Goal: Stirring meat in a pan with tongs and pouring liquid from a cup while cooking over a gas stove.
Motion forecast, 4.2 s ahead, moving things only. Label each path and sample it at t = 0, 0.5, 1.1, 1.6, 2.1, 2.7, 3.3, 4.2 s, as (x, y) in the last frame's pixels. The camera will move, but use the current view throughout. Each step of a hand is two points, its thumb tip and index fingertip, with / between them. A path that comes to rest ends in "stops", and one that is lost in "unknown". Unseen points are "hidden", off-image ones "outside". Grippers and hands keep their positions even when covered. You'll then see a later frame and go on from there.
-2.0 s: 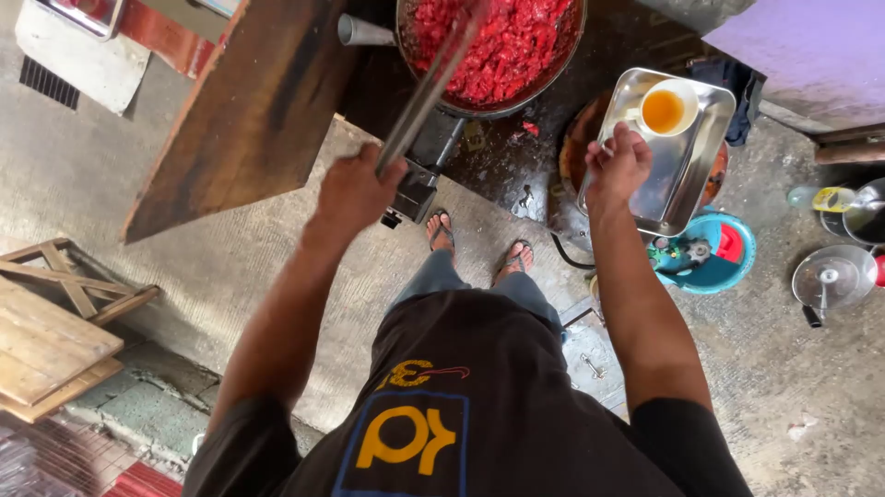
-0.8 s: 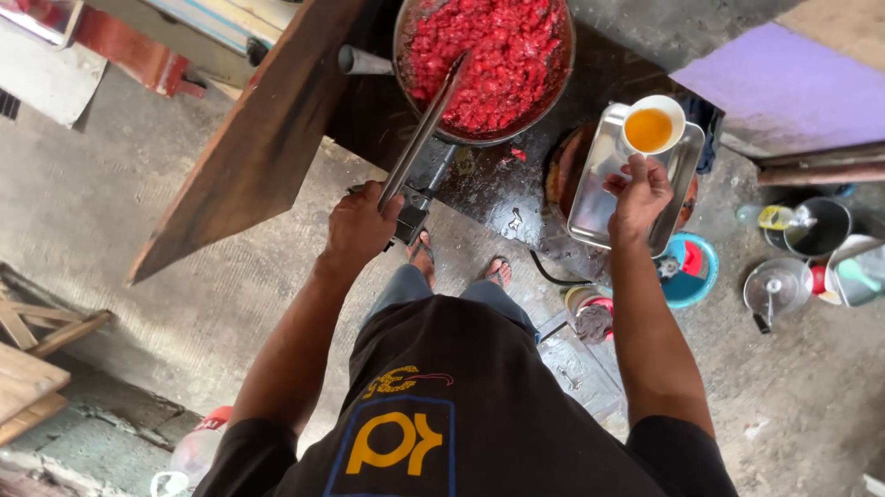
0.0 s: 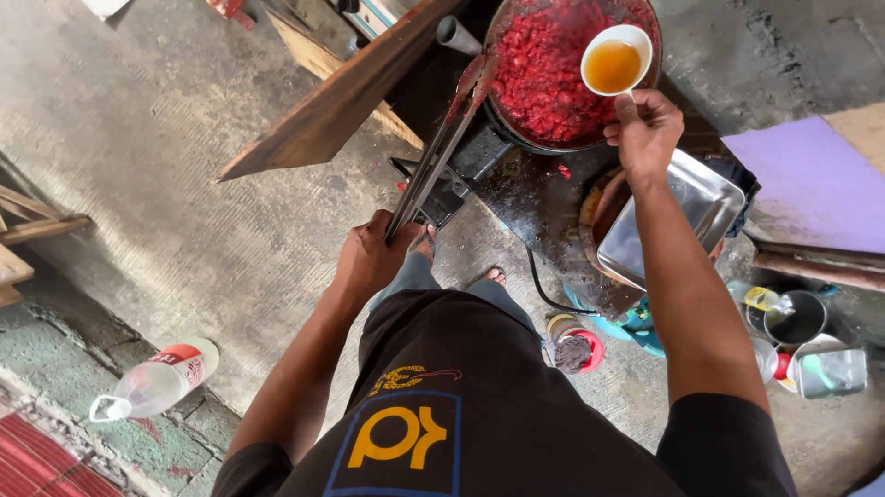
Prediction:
metal tongs: (442, 144) (430, 162) (434, 165) (441, 162) (423, 173) (406, 174) (412, 176) (388, 194)
white cup: (617, 61) (573, 25) (646, 1) (666, 58) (589, 93) (571, 11) (655, 25) (640, 31)
left hand: (416, 229)/(392, 234) (406, 244)/(388, 254) (406, 242)/(384, 256) (408, 243)/(385, 253) (394, 252)/(372, 263) (380, 254)/(355, 270) (386, 258)/(360, 268) (368, 269)/(344, 280)
right hand: (623, 94)/(620, 103) (586, 57)/(586, 63) (657, 35)/(654, 34) (679, 86)/(677, 96) (607, 122)/(606, 127) (589, 47)/(591, 28) (674, 52)/(670, 56) (664, 64)/(653, 61)

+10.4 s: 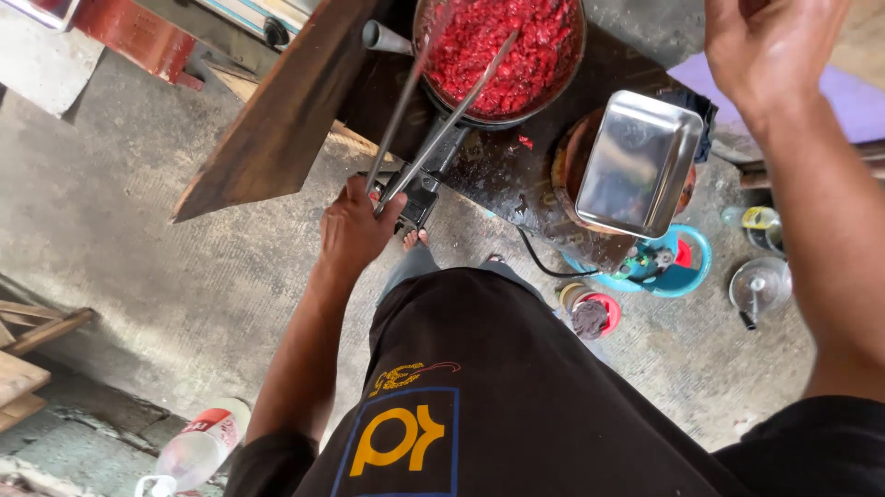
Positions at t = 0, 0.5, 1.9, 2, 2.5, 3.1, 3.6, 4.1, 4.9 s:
metal tongs: (426, 119) (437, 96) (416, 91) (416, 99) (437, 63) (463, 53) (460, 111) (435, 103) (445, 67)
white cup: hidden (699, 148) (655, 164) (655, 166) (663, 166) stops
red chopped meat: (495, 52) (512, 51) (501, 54) (501, 56) (516, 63) (509, 63) (505, 64) (505, 65) (523, 74)
left hand: (402, 203)/(362, 190) (423, 144)/(362, 110) (389, 149)/(348, 122) (395, 147)/(351, 116) (408, 116)/(363, 92) (430, 102)/(395, 83) (420, 133)/(395, 138) (402, 140)/(371, 130) (412, 111)/(374, 99)

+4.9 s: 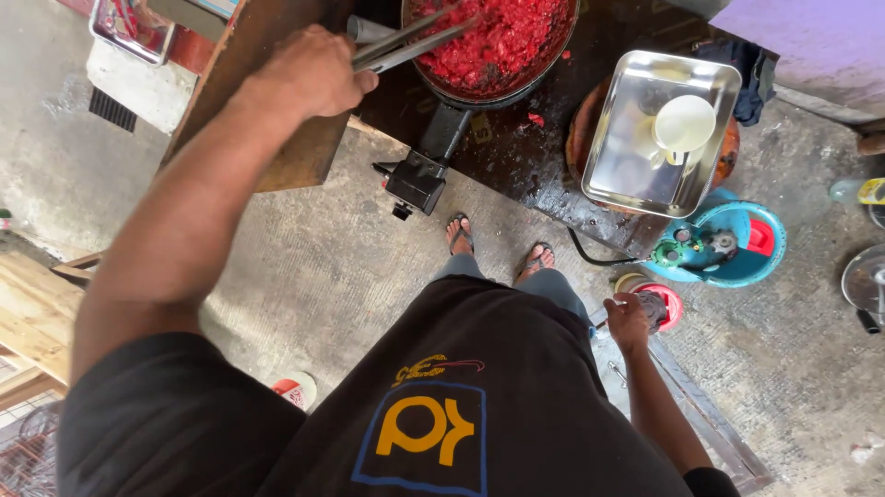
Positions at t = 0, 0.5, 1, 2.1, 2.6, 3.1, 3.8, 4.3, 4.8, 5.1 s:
metal tongs: (408, 43) (415, 32) (431, 41) (427, 61) (439, 44) (421, 58) (408, 69) (408, 52) (463, 41) (453, 33)
left hand: (376, 90)/(345, 83) (382, 76)/(341, 63) (403, 78)/(375, 72) (396, 107)/(376, 99) (404, 87)/(381, 83) (392, 99)/(364, 91) (377, 106)/(342, 104) (379, 102)/(345, 94) (430, 85)/(402, 72) (420, 79)/(405, 74)

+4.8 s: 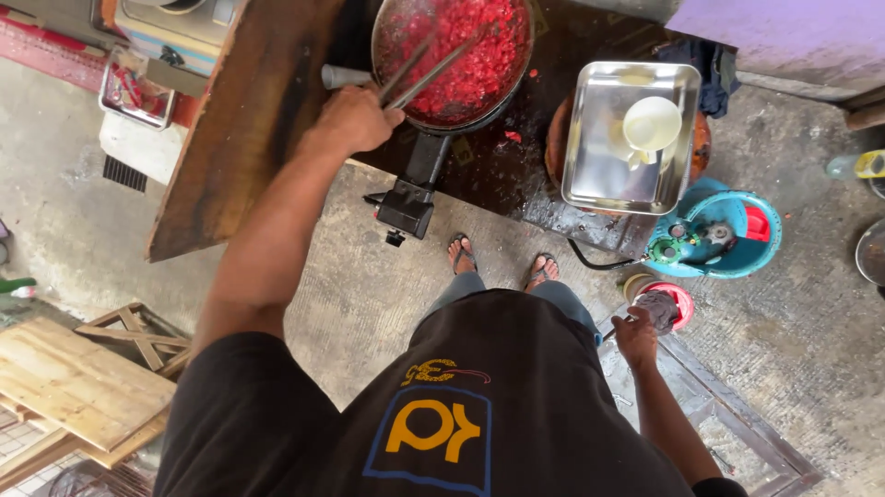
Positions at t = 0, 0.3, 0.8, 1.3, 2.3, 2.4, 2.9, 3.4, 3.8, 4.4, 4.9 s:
metal tongs: (422, 72) (413, 66) (384, 81) (384, 100) (375, 69) (401, 63) (409, 111) (400, 104) (369, 96) (419, 76) (405, 110)
left hand: (396, 116)/(371, 107) (386, 112)/(373, 108) (360, 126)/(336, 117) (365, 148)/(339, 140) (355, 111)/(333, 113) (371, 109)/(352, 106) (379, 156)/(360, 153) (391, 165)/(371, 168) (375, 154)/(352, 161) (401, 129)/(382, 130) (386, 173)/(367, 173)

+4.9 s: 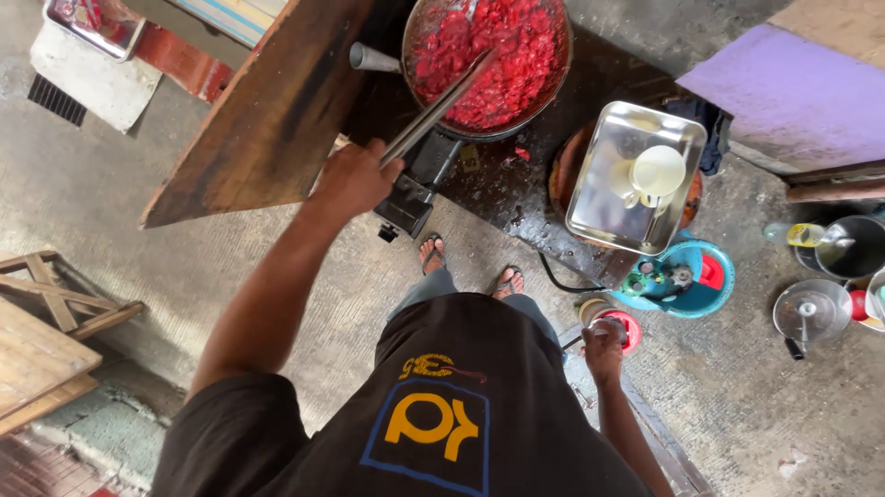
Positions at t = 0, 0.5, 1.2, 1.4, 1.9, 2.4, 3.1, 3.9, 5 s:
metal tongs: (436, 110) (438, 142) (442, 87) (438, 96) (418, 101) (401, 95) (453, 113) (437, 118) (392, 79)
left hand: (404, 170)/(382, 165) (407, 182)/(387, 182) (419, 156)/(401, 154) (416, 160)/(396, 156) (396, 166)/(373, 161) (392, 155)/(368, 153) (424, 167)/(398, 162) (406, 166)/(386, 161) (375, 134)/(355, 134)
right hand: (584, 330)/(596, 325) (573, 338)/(587, 333) (572, 334)/(588, 330) (573, 337)/(587, 333) (584, 329)/(599, 322) (581, 327)/(596, 321) (575, 331)/(588, 326) (565, 336)/(579, 330) (562, 342)/(576, 337)

